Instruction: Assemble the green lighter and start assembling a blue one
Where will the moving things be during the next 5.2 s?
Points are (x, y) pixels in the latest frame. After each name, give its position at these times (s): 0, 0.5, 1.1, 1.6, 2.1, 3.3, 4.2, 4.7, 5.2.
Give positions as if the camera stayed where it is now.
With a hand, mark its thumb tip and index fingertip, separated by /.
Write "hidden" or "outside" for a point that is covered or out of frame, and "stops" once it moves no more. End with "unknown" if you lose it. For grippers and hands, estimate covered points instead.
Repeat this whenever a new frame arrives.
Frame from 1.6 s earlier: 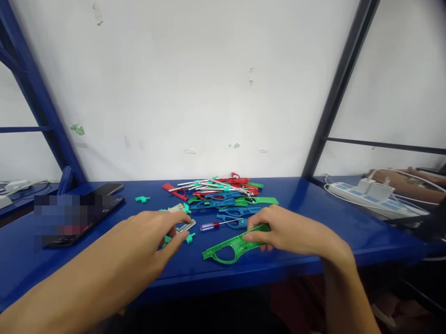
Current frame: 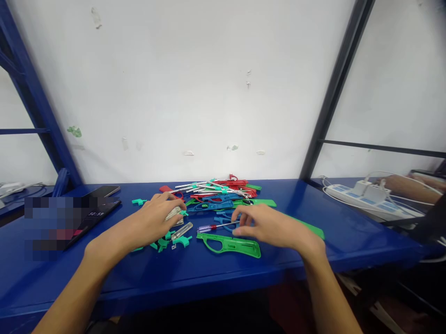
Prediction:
metal nozzle tube with teal collar and white wires: hidden hidden hidden hidden hidden hidden (245, 144) (244, 146) (238, 174)
left hand: (184, 214)/(184, 213) (180, 211)/(182, 208) (181, 212)/(183, 208) (182, 212)/(183, 208) (183, 210)/(186, 205) (169, 198)/(175, 198) (173, 197)/(177, 199) (206, 216)/(214, 215) (208, 216)/(215, 221)
right hand: (235, 230)/(233, 225) (252, 207)/(240, 197) (242, 206)/(240, 203) (246, 195)/(239, 196) (254, 185)/(243, 185) (239, 194)/(229, 191) (252, 181)/(251, 155) (258, 181)/(251, 157) (255, 183)/(244, 168)

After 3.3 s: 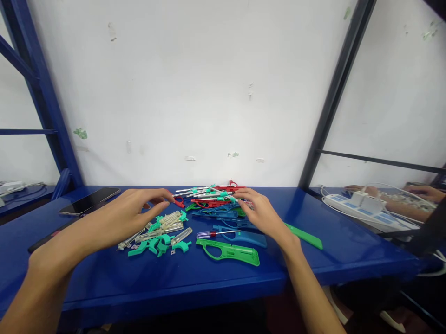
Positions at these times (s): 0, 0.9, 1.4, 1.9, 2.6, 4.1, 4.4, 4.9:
metal nozzle tube with teal collar and white wires: hidden (247, 153) (246, 155) (239, 181) (232, 190) (226, 202) (225, 202) (226, 193)
left hand: (171, 203)/(177, 203) (176, 201)/(179, 203) (207, 221)/(214, 221) (208, 222)/(215, 227) (233, 224)/(234, 214) (225, 218)/(232, 215) (233, 224)/(236, 223) (224, 221)/(233, 220)
right hand: (239, 201)/(229, 198) (253, 188)/(252, 164) (259, 189)/(252, 166) (256, 191)/(246, 176) (240, 208)/(229, 188) (234, 220)/(220, 204) (232, 222)/(218, 203) (230, 220)/(219, 198)

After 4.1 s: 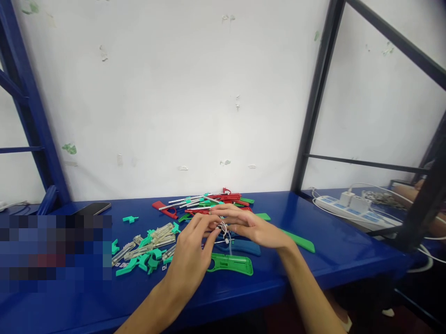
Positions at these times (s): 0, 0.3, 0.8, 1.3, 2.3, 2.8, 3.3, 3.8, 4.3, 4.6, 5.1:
metal nozzle tube with teal collar and white wires: (217, 212) (216, 213) (217, 203) (217, 203) (213, 204) (213, 201) (198, 213) (171, 199) (158, 205) (166, 212) (165, 215)
metal nozzle tube with teal collar and white wires: hidden hidden hidden hidden (223, 223) (221, 219) (216, 215) (219, 210) (223, 212) (216, 206) (216, 206)
left hand: (217, 228)/(224, 225) (224, 234)/(228, 233) (216, 231)/(225, 230) (216, 230)/(225, 220) (210, 222)/(218, 215) (212, 222)/(211, 200) (204, 215)/(211, 210) (179, 203)/(182, 199) (170, 198)/(174, 189) (180, 206)/(187, 196) (184, 213)/(199, 199)
right hand: (225, 230)/(211, 214) (223, 233)/(209, 214) (222, 230)/(210, 209) (226, 224)/(212, 206) (231, 218)/(217, 204) (247, 197)/(235, 203) (239, 210)/(225, 230) (215, 224)/(215, 235) (232, 215)/(244, 235) (241, 201)/(235, 203) (200, 241)/(195, 233)

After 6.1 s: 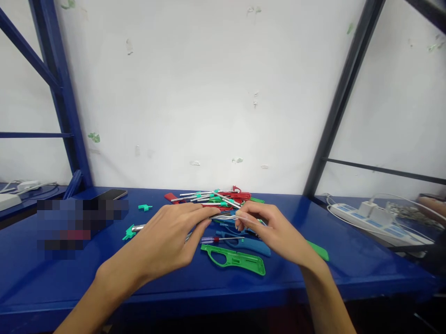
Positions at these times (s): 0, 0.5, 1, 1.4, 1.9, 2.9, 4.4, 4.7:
metal nozzle tube with teal collar and white wires: (181, 222) (183, 227) (184, 228) (184, 228) (184, 227) (183, 230) (189, 229) (190, 231)
left hand: (210, 220)/(227, 211) (217, 226)/(220, 229) (215, 221)/(221, 225) (214, 223)/(221, 227) (217, 224)/(218, 226) (216, 225)/(218, 233) (213, 224)/(209, 235) (218, 223)/(207, 238)
right hand: (235, 213)/(240, 232) (234, 214)/(233, 227) (235, 214)/(235, 225) (236, 214)/(241, 231) (234, 212)/(239, 227) (230, 212)/(238, 230) (228, 219)/(226, 224) (229, 219)/(225, 222)

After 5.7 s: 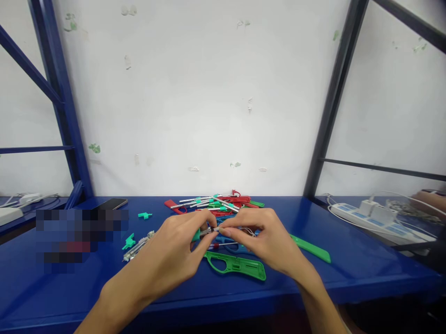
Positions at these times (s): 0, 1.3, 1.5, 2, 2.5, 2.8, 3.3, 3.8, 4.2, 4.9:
metal nozzle tube with teal collar and white wires: (194, 237) (196, 238) (198, 236) (199, 228) (196, 233) (198, 224) (193, 226) (194, 221) (193, 231) (193, 232)
left hand: (213, 231)/(214, 236) (215, 233)/(219, 233) (213, 229)/(222, 228) (215, 227)/(217, 221) (212, 227)/(217, 225) (215, 220)/(221, 218) (215, 219)/(219, 227) (210, 216)/(217, 219) (214, 216)/(220, 229) (218, 244)/(210, 236)
right hand: (219, 230)/(212, 233) (222, 227)/(218, 232) (223, 225)/(218, 230) (225, 224)/(220, 223) (226, 226)/(216, 224) (228, 220)/(216, 215) (227, 223)/(214, 217) (230, 217)/(219, 214) (227, 223)/(215, 218) (226, 233)/(213, 227)

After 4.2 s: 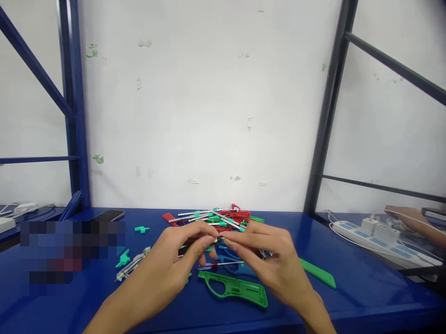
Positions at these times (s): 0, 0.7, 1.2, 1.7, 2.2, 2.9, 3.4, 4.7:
metal nozzle tube with teal collar and white wires: (195, 249) (195, 250) (192, 253) (196, 251) (194, 239) (191, 251) (190, 252) (189, 271)
left hand: (216, 234)/(221, 248) (220, 264)/(211, 254) (220, 260)/(214, 255) (223, 243)/(219, 233) (219, 238)/(216, 238) (213, 250)/(212, 254) (215, 249)/(212, 253) (210, 275)/(206, 283)
right hand: (229, 241)/(217, 236) (228, 252)/(215, 245) (230, 251)/(213, 245) (225, 257)/(213, 229) (237, 254)/(231, 223) (240, 264)/(230, 258) (242, 307)/(239, 287) (237, 276)/(242, 285)

